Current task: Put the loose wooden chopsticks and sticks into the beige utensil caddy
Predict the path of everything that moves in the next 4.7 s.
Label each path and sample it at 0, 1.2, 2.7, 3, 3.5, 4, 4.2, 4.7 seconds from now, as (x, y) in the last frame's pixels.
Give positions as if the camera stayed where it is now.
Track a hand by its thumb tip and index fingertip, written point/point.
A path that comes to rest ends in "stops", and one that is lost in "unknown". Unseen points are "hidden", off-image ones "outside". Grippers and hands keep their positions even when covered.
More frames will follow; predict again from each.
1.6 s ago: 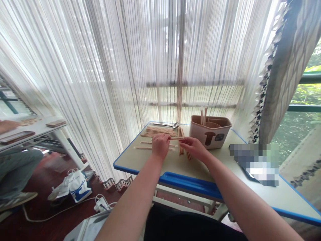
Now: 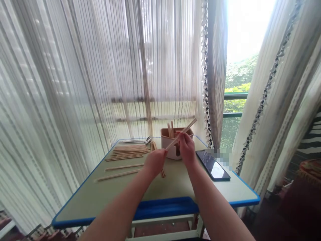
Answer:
wrapped pair of pale chopsticks: (180, 136) (172, 132) hidden hidden hidden hidden hidden hidden
wrapped pair of pale chopsticks: (125, 167) (125, 167) (130, 165) (142, 154) (150, 151) (156, 148) (167, 141) (205, 135)
left hand: (167, 151)/(166, 155) (170, 146)/(167, 135) (139, 155)/(139, 155) (146, 153)/(147, 152) (148, 154)/(148, 151) (146, 154)/(148, 154) (149, 154)/(149, 150) (166, 141)/(167, 132)
right hand: (184, 134)/(179, 133) (175, 138)/(174, 137) (156, 157)/(156, 158) (157, 150)/(155, 150) (162, 145)/(162, 146) (161, 145)/(160, 145) (173, 137)/(172, 141) (208, 136)/(204, 135)

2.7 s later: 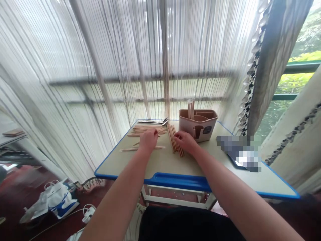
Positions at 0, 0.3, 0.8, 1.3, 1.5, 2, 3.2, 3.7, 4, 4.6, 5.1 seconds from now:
wrapped pair of pale chopsticks: (149, 141) (161, 132) (169, 130) (175, 128) (189, 121) (240, 116) (194, 112) hidden hidden hidden hidden
wrapped pair of pale chopsticks: (142, 149) (142, 149) (142, 149) (142, 149) (142, 149) (142, 149) (142, 149) (142, 149) (142, 149) (143, 147) (154, 143)
left hand: (157, 133)/(157, 134) (164, 132)/(165, 132) (165, 133)/(165, 131) (163, 134)/(165, 134) (166, 134)/(166, 131) (185, 122)/(186, 113) (184, 124)/(187, 117) (177, 122)/(182, 114) (157, 138)/(159, 135) (152, 146)/(151, 145) (159, 141)/(160, 141)
right hand: (174, 137)/(173, 138) (175, 131)/(172, 130) (180, 125)/(180, 127) (180, 125)/(178, 126) (195, 118)/(193, 122) (240, 119)/(234, 118) (195, 120)/(194, 117) (197, 126)/(196, 115) (186, 133)/(182, 123) (179, 139)/(175, 135) (170, 140)/(169, 137)

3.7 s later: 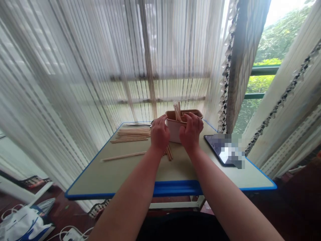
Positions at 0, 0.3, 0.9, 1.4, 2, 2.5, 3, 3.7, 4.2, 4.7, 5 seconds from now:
wrapped pair of pale chopsticks: (125, 157) (125, 157) (127, 155) (138, 150) (147, 141) (194, 115) (216, 114) (182, 114) hidden hidden hidden
left hand: (164, 125)/(168, 116) (143, 143)/(146, 139) (139, 152)/(138, 151) (146, 146)/(147, 145) (144, 144)/(146, 142) (161, 129)/(157, 124) (171, 126)/(164, 115) (174, 127)/(170, 116) (169, 128)/(171, 118) (161, 125)/(162, 119) (152, 128)/(153, 127)
right hand: (184, 127)/(183, 116) (173, 135)/(169, 126) (167, 142)/(162, 138) (158, 143)/(156, 140) (161, 136)/(160, 135) (206, 112)/(204, 115) (224, 116)/(221, 112) (184, 120)/(182, 118) (179, 122)/(188, 112) (182, 124)/(188, 114) (170, 137)/(171, 136)

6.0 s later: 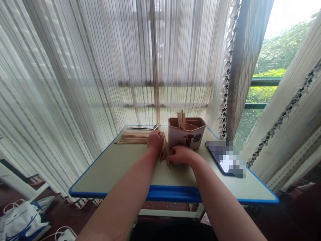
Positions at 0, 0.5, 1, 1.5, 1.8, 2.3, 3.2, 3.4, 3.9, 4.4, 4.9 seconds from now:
long brown wooden chopstick: (167, 149) (167, 145) (167, 137) (166, 131) (174, 123) (174, 110) (200, 104) (225, 108) (237, 99) (206, 98) (192, 116)
left hand: (160, 135)/(161, 133) (154, 132)/(154, 129) (153, 134)/(154, 130) (154, 134)/(155, 131) (158, 133)/(159, 130) (174, 138)/(171, 126) (171, 135)/(169, 128) (171, 136)/(169, 128) (171, 139)/(171, 132) stops
right hand: (169, 159)/(173, 157) (171, 151)/(174, 158) (170, 147)/(173, 151) (170, 146)/(169, 146) (173, 143)/(171, 144) (178, 137)/(174, 140) (203, 114)/(199, 107) (225, 109)/(221, 105) (247, 93)/(237, 97) (209, 89)/(203, 93) (192, 116)/(191, 118)

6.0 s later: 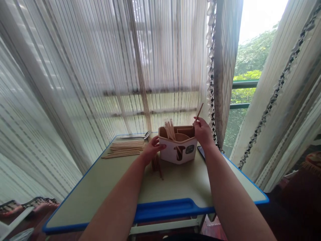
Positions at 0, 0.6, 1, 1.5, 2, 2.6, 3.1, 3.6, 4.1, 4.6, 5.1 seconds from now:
long brown wooden chopstick: (197, 119) (196, 119) (189, 116) (189, 116) (189, 116) (189, 116) (189, 118) (221, 114) (208, 121) (225, 105) (197, 121)
left hand: (166, 147)/(164, 137) (166, 147)/(164, 137) (155, 138)/(152, 133) (142, 142)/(140, 137) (143, 141)/(142, 137) (145, 141)/(145, 139) (147, 142)/(147, 141) (147, 142)/(148, 142) (147, 143)/(149, 142) (148, 143)/(149, 143) (150, 143)/(151, 143)
right hand: (195, 122)/(193, 118) (194, 123)/(193, 123) (195, 123)/(196, 122) (160, 174)/(173, 176) (166, 173)/(170, 177) (192, 124)/(194, 117) (189, 128)/(185, 121) (216, 117)/(225, 106) (210, 115)/(208, 110) (209, 114)/(203, 118) (193, 121)/(191, 121)

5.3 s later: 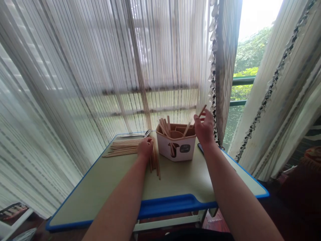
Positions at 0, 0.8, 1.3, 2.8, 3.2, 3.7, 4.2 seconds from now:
long brown wooden chopstick: (198, 117) (191, 114) stops
long brown wooden chopstick: hidden hidden hidden (153, 153) (149, 144) (152, 146) (157, 129)
left hand: (151, 141)/(152, 141) (159, 144)/(162, 138) (168, 144)/(162, 135) (135, 133)/(136, 134) (139, 136)/(138, 134) (147, 134)/(147, 133) (139, 130)/(145, 130)
right hand: (198, 115)/(201, 110) (179, 125)/(179, 128) (177, 127)/(177, 128) (160, 156)/(164, 165) (159, 158)/(162, 163) (155, 153)/(160, 161) (159, 139)/(159, 143)

